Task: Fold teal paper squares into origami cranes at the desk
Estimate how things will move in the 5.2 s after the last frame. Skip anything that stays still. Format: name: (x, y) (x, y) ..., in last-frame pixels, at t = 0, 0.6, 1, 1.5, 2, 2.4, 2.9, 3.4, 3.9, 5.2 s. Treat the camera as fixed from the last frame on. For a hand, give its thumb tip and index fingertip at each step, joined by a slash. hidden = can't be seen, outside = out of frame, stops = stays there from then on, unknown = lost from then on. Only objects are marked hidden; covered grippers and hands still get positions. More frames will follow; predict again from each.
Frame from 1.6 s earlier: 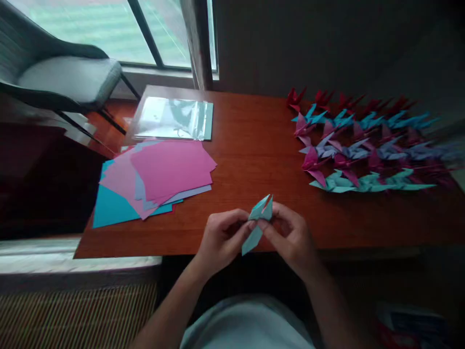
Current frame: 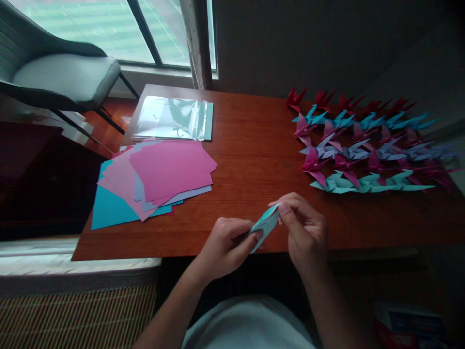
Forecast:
light teal folded origami paper: (264, 225) (262, 220) (261, 224) (266, 228) (266, 225) (260, 219) (302, 200) (257, 225) (263, 231) (259, 238)
left hand: (262, 236)/(257, 250) (261, 233)/(254, 249) (263, 235)/(258, 249) (262, 236)/(253, 252) (262, 235)/(256, 250) (262, 230)/(254, 246) (261, 231)/(263, 238) (262, 230)/(248, 245) (265, 235)/(250, 250) (262, 243)/(253, 258)
right hand: (282, 205)/(272, 214) (254, 222)/(251, 229) (261, 214)/(255, 222) (274, 206)/(264, 218) (283, 203)/(263, 209) (264, 213)/(264, 228) (322, 185)/(321, 200) (258, 219)/(260, 228) (280, 209)/(279, 213) (287, 219)/(279, 220)

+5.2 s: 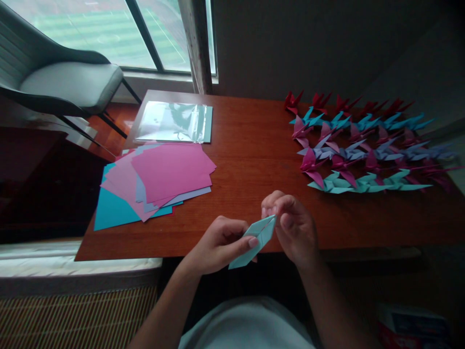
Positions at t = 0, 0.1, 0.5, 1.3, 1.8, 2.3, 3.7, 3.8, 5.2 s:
light teal folded origami paper: (256, 238) (256, 237) (256, 237) (256, 236) (255, 232) (257, 213) (252, 228) (251, 226) (250, 215)
left hand: (260, 242)/(252, 258) (260, 242)/(252, 258) (260, 242)/(252, 258) (258, 240)/(251, 256) (258, 238)/(251, 252) (260, 225)/(253, 236) (254, 223)/(251, 231) (254, 221)/(250, 232) (253, 218)/(255, 216)
right hand: (283, 217)/(275, 219) (281, 220)/(276, 220) (279, 216)/(278, 218) (282, 208)/(280, 214) (274, 210)/(273, 214) (262, 208)/(263, 219) (253, 217)/(256, 225) (253, 217)/(253, 224) (256, 215)/(254, 214)

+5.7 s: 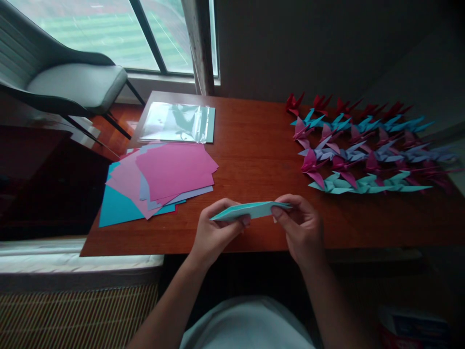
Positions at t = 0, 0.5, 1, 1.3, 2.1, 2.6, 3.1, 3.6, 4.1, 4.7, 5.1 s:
light teal folded origami paper: (251, 210) (267, 212) (263, 199) (263, 198) (266, 202) (265, 204) (263, 206) stops
left hand: (250, 217)/(245, 218) (266, 228)/(265, 234) (265, 210)/(263, 219) (265, 211)/(264, 218) (268, 217)/(262, 228) (268, 217)/(266, 227) (265, 214)/(270, 220) (260, 211)/(266, 220) (262, 213)/(262, 227) (260, 209)/(267, 220) (261, 210)/(266, 223)
right hand: (272, 210)/(276, 205) (276, 201)/(279, 189) (273, 201)/(276, 177) (275, 200)/(276, 182) (266, 208)/(267, 206) (265, 210)/(261, 210) (262, 212)/(257, 206) (261, 213)/(256, 205) (258, 210)/(256, 206) (261, 208)/(253, 198) (260, 209)/(254, 202)

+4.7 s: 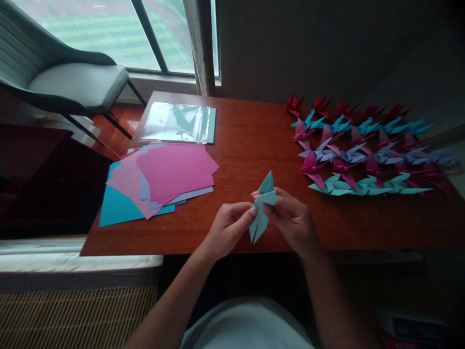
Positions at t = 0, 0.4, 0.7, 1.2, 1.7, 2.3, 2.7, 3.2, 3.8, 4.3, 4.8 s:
left hand: (260, 210)/(267, 221) (261, 211)/(266, 224) (257, 208)/(264, 215) (264, 211)/(261, 224) (269, 225)/(259, 220) (262, 212)/(266, 211) (252, 205)/(260, 207) (258, 202)/(265, 206) (258, 205)/(268, 208) (261, 206)/(268, 203) (261, 205)/(266, 202)
right hand: (262, 209)/(254, 199) (260, 211)/(255, 203) (261, 213)/(250, 205) (273, 200)/(274, 188) (262, 225)/(251, 229) (269, 223)/(256, 222) (265, 219)/(253, 218) (264, 214)/(262, 204) (264, 207)/(257, 204) (265, 204)/(262, 204) (268, 202)/(267, 201)

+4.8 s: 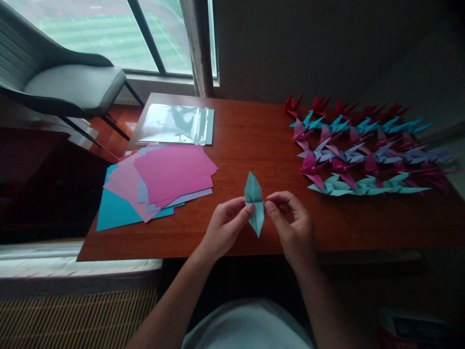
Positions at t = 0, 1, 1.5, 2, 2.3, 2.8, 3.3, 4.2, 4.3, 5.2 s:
left hand: (260, 207)/(266, 204) (260, 206)/(266, 203) (256, 204)/(264, 199) (261, 208)/(260, 211) (261, 207)/(260, 210) (261, 207)/(263, 209) (262, 209)/(264, 210) (258, 205)/(263, 210) (259, 206)/(262, 211) (254, 203)/(257, 212)
right hand: (267, 203)/(267, 203) (259, 205)/(258, 202) (257, 204)/(258, 201) (261, 203)/(264, 201) (260, 203)/(261, 205) (259, 205)/(260, 205) (259, 205)/(261, 206) (259, 205)/(259, 205) stops

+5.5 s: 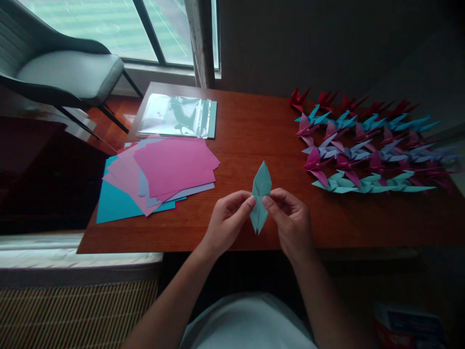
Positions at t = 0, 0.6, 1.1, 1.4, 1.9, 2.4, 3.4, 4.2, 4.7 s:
light teal folded origami paper: (260, 198) (266, 203) (264, 195) (259, 198) (259, 202) (257, 211) stops
left hand: (261, 200)/(262, 206) (263, 209)/(267, 217) (263, 205)/(266, 200) (263, 205)/(261, 201) stops
right hand: (263, 199)/(262, 202) (265, 205)/(260, 195) (263, 199)/(265, 197) (264, 201)/(263, 196) (262, 203)/(262, 198) (265, 204)/(261, 200) (272, 197)/(265, 193) (265, 202)/(263, 200) (265, 201)/(263, 200)

